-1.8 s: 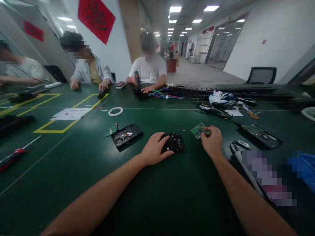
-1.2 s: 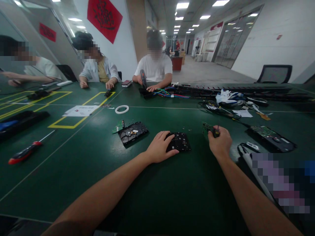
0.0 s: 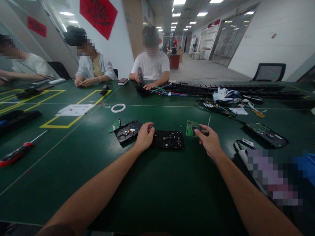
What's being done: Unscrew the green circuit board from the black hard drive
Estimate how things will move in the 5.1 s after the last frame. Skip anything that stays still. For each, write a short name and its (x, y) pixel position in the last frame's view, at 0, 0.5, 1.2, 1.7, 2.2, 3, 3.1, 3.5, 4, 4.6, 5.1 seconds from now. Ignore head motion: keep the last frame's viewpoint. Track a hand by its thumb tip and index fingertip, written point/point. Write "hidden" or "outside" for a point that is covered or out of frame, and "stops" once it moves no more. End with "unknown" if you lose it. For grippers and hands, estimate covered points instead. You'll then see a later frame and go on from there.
green circuit board: (192, 128) (189, 134) (181, 139) (180, 140) (184, 134) (186, 130) (184, 134) (182, 133) (181, 134) (177, 138) (177, 137)
black hard drive: (168, 140) (168, 140) (174, 141) (173, 141) (171, 146) (172, 143) stops
small black and yellow screwdriver: (207, 129) (204, 132) (199, 135) (197, 136) (201, 134) (203, 132) (202, 133) (201, 134) (202, 135) (197, 137) (197, 135)
left hand: (154, 128)/(154, 124) (154, 128)/(155, 124) (171, 150)/(170, 132) (172, 149)/(170, 133) (172, 157)/(173, 134) (165, 139)/(170, 133) (163, 138)/(170, 134) (165, 141)/(170, 138) (167, 142)/(171, 139) (174, 150)/(175, 132) (174, 150)/(174, 131)
right hand: (195, 130)/(198, 125) (194, 132)/(193, 128) (187, 137)/(187, 133) (187, 139)/(185, 133) (191, 134)/(190, 131) (191, 134)/(193, 131) (189, 137)/(190, 133) (189, 137)/(188, 133) (187, 140)/(191, 140) (184, 144)/(182, 134) (186, 139)/(185, 128)

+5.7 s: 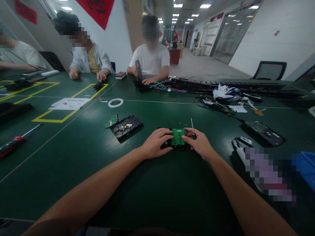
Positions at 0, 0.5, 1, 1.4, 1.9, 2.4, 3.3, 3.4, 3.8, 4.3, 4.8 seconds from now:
green circuit board: (178, 136) (178, 136) (177, 137) (178, 135) (175, 132) (175, 135) (178, 137) (179, 137) (179, 138) (181, 138) (181, 131)
left hand: (171, 149)/(175, 138) (171, 148)/(175, 139) (171, 148)/(174, 140) (171, 148)/(174, 140) (171, 144)/(170, 126) (171, 141)/(171, 127) (171, 144)/(173, 135) (171, 144)/(174, 137) (171, 145)/(174, 138) (175, 143)/(175, 127) (179, 131)/(174, 125)
right hand: (183, 136)/(183, 129) (182, 136)/(184, 129) (181, 136)/(184, 129) (180, 137)/(185, 131) (183, 139)/(183, 134) (183, 139)/(180, 136) (183, 136)/(184, 130) (183, 136)/(183, 130) (182, 137)/(183, 130) (186, 132)/(187, 130) (186, 134)/(187, 130)

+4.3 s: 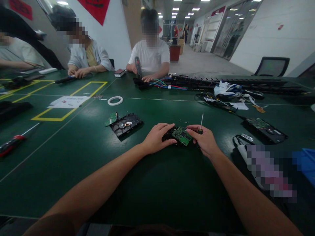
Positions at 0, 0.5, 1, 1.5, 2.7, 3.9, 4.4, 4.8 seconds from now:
green circuit board: (182, 136) (182, 128) (183, 132) (179, 127) (179, 117) (181, 127) (181, 122) (182, 127)
left hand: (175, 140)/(176, 124) (179, 129)/(175, 123) (180, 127)/(178, 127) (176, 120)/(177, 119) (177, 122)/(176, 118) (179, 126)/(180, 120) (178, 126)/(176, 122) (178, 121)/(176, 123)

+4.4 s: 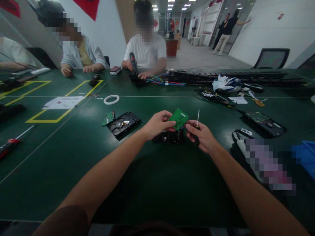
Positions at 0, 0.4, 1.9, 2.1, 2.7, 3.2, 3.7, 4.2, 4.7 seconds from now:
green circuit board: (179, 119) (180, 125) (177, 130) (176, 130) (176, 131) (179, 133) (189, 121) (189, 120) (181, 129)
small black and yellow screwdriver: (197, 125) (199, 125) (196, 127) (195, 127) (194, 127) (196, 127) (206, 128) (205, 127) (201, 126)
left hand: (177, 124)/(174, 119) (176, 118)/(175, 120) (173, 129)/(172, 124) (173, 130)/(173, 124) (173, 129)/(173, 125) (171, 125)/(171, 121) (163, 144)/(172, 124) (167, 145)/(171, 125) (171, 148)/(171, 127)
right hand: (187, 125)/(187, 124) (188, 125)/(188, 123) (183, 131)/(186, 129) (182, 131)/(185, 129) (182, 132)/(185, 130) (185, 131)/(186, 125) (194, 124)/(198, 122) (193, 124)/(197, 122) (187, 128)/(191, 127)

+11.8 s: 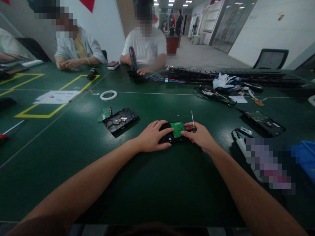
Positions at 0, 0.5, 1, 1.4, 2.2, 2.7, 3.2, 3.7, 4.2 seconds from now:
small black and yellow screwdriver: (193, 126) (194, 126) (194, 125) (193, 125) (195, 124) (195, 121) (190, 121) stops
left hand: (169, 145)/(174, 129) (169, 145)/(175, 130) (169, 144)/(177, 131) (169, 144)/(176, 130) (170, 146)/(176, 130) (169, 140)/(174, 127) (168, 139)/(174, 126) stops
right hand: (181, 132)/(184, 125) (182, 130)/(184, 125) (183, 129)/(184, 121) (182, 130)/(183, 123) (187, 126)/(187, 123) (193, 121)/(193, 111) (189, 120)/(188, 119) (190, 122)/(189, 123) (190, 122)/(189, 123)

